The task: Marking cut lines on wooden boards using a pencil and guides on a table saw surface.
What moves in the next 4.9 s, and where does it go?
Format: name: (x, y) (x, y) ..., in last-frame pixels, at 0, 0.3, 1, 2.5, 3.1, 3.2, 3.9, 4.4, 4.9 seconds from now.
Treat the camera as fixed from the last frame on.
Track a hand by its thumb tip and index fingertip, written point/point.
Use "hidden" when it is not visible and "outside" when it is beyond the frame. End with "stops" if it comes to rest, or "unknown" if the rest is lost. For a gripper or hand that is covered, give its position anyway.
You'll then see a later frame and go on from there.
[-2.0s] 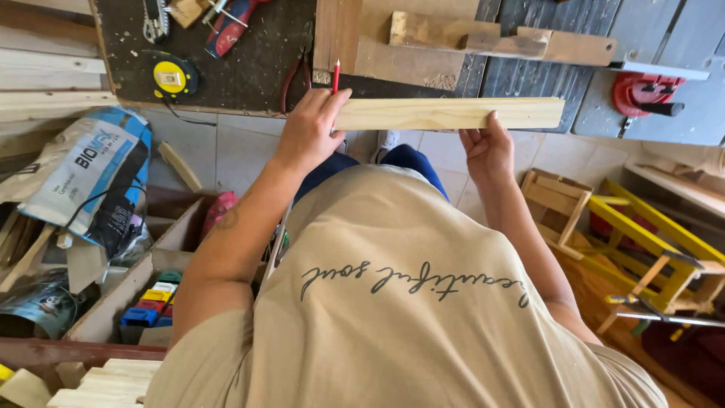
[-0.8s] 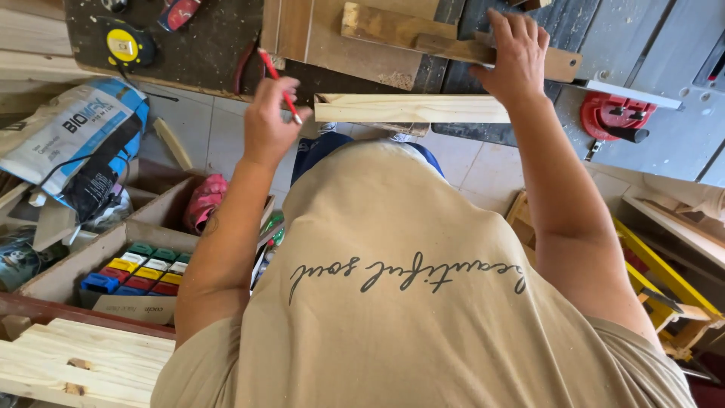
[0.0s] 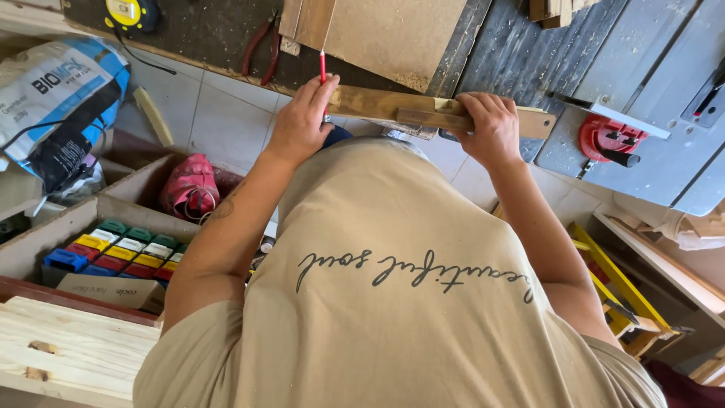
red pencil: (323, 70) (332, 62) (309, 78) (315, 71) (314, 70) (313, 71) (322, 53) (330, 44) (331, 42)
brown notched wooden template: (436, 113) (437, 113) (428, 109) (425, 109) (424, 108) (424, 108) (415, 106) (428, 106) (427, 107)
left hand: (323, 123)/(335, 77) (321, 105)/(337, 76) (343, 110)/(326, 94) (332, 96)/(331, 105) (333, 94)/(332, 103) (333, 95)/(332, 103) (341, 108)/(326, 58) (335, 95)/(337, 64) (337, 97)/(339, 65)

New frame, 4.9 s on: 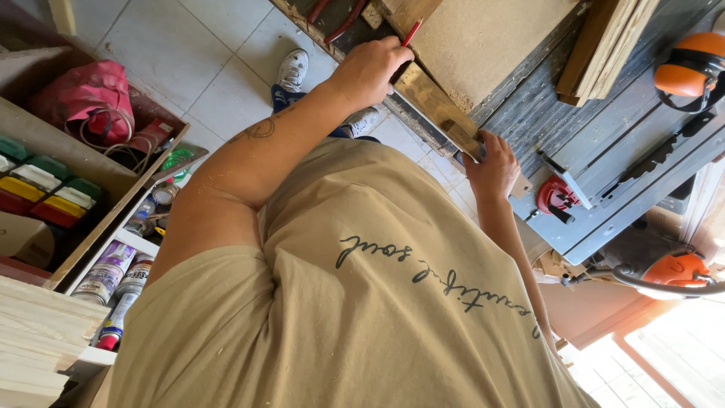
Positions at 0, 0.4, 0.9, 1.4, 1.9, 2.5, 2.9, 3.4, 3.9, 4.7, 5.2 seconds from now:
red pencil: (410, 35) (393, 43) (396, 49) (390, 50) (389, 48) (515, 122) (498, 126) (486, 131) stops
brown notched wooden template: (457, 130) (458, 130) (460, 130) (467, 132) (479, 141) (481, 150) (486, 152) stops
left hand: (389, 90)/(408, 61) (408, 101)/(395, 62) (408, 78)/(395, 87) (398, 82)/(393, 83) (396, 80)/(385, 89) (530, 139)/(520, 124) (495, 139)/(492, 132) (482, 139)/(482, 134) (489, 145)/(489, 143) stops
right hand: (465, 155)/(479, 134) (466, 154)/(479, 134) (466, 154)/(479, 134) (461, 157)/(480, 133) (475, 155)/(491, 142) (475, 160)/(489, 144) (478, 161)/(491, 144) (477, 160)/(490, 144) (475, 161)/(490, 143) (480, 160)/(492, 144) (483, 159)/(494, 145)

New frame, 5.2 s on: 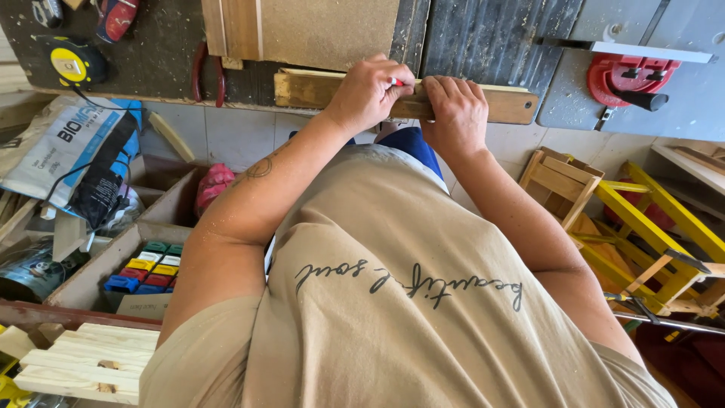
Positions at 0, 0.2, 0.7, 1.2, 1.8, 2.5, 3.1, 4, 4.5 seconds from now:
red pencil: (398, 82) (399, 83) (352, 72) (370, 95) (378, 95) (319, 119) (176, 348) outside (229, 374)
pale pine board: (416, 83) (416, 83) (416, 83) (416, 83) (403, 97) (380, 136) (126, 309) outside outside
brown notched wooden template: (408, 102) (408, 103) (412, 53) (422, 18) stops
pale pine board: hidden hidden hidden hidden hidden hidden hidden outside (135, 387)
left hand: (416, 89)/(408, 89) (415, 91)/(410, 90) (369, 67)/(366, 73) (389, 92)/(379, 94) (390, 91)/(388, 94) (345, 172)/(334, 140) (217, 332)/(195, 345) outside (203, 390)/(228, 358)
right hand: (428, 105)/(426, 84) (429, 107)/(426, 85) (434, 80)/(451, 61) (419, 93)/(439, 73) (426, 108)/(432, 80) (417, 143)/(402, 117) (230, 280)/(212, 286) outside/(109, 407) (144, 395)/(116, 393)

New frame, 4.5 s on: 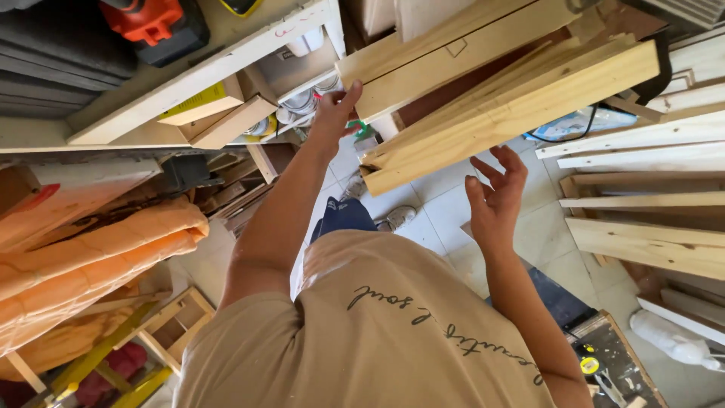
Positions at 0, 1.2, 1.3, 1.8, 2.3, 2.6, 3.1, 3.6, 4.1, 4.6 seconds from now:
red pencil: (334, 99) (313, 107) (303, 108) (254, 116) (373, 161) (452, 270) outside outside outside outside
pale pine board: (464, 57) (430, 76) (422, 78) (379, 111) (473, 292) (457, 379) outside outside outside outside
left hand: (361, 80)/(346, 97) (333, 120)/(325, 119) (316, 130)/(311, 125) (227, 174)/(250, 140) (305, 233)/(348, 183) (397, 308)/(424, 271) outside outside outside outside
right hand: (470, 178)/(504, 150) (463, 171)/(485, 145) (460, 173)/(484, 146) (452, 174)/(478, 150) (548, 320)/(549, 277) outside outside outside outside outside

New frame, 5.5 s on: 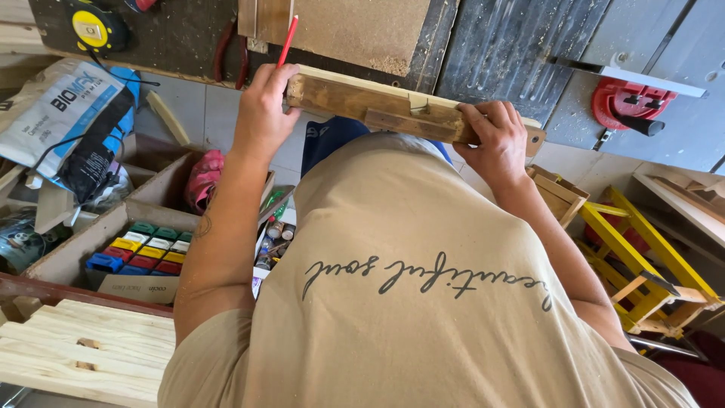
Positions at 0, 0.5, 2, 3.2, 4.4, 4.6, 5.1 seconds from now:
red pencil: (287, 44) (280, 47) (287, 49) (293, 49) (264, 92) (256, 85) (253, 80)
brown notched wooden template: (412, 116) (407, 110) (380, 109) (401, 110) (388, 111) (380, 111) (382, 113)
left hand: (293, 107)/(296, 68) (303, 106)/(288, 70) (289, 95)/(282, 67) (295, 92)/(296, 67) (300, 99)/(283, 97) (301, 97)/(280, 89) (298, 101)/(271, 82)
right hand: (461, 132)/(463, 106) (460, 132)/(460, 106) (452, 138)/(456, 103) (431, 128)/(437, 102) stops

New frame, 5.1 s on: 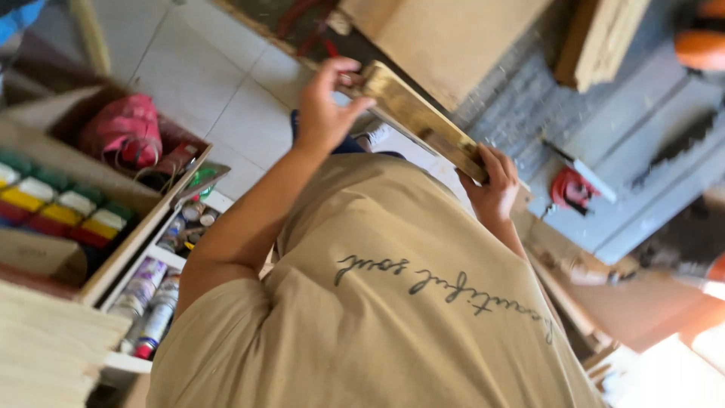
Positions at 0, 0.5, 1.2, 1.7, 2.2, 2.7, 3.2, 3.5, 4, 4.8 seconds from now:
red pencil: (335, 57) (483, 131) (488, 142) (484, 143) (485, 142) (480, 147) (477, 154) (477, 156) (480, 154) (479, 142)
brown notched wooden template: (445, 138) (458, 153) (467, 157) stops
left hand: (369, 97)/(355, 68) (492, 132)/(485, 122) (494, 146)/(486, 138) (490, 147)/(484, 147) (491, 150)/(484, 149) (487, 150)/(486, 150) (484, 156)/(477, 155) (483, 160)/(477, 160) (488, 155)/(480, 158) (478, 149)/(474, 151)
right hand: (459, 167)/(480, 147) (473, 165)/(485, 150) (477, 167)/(486, 150) (473, 173)/(485, 149) (474, 168)/(486, 149) stops

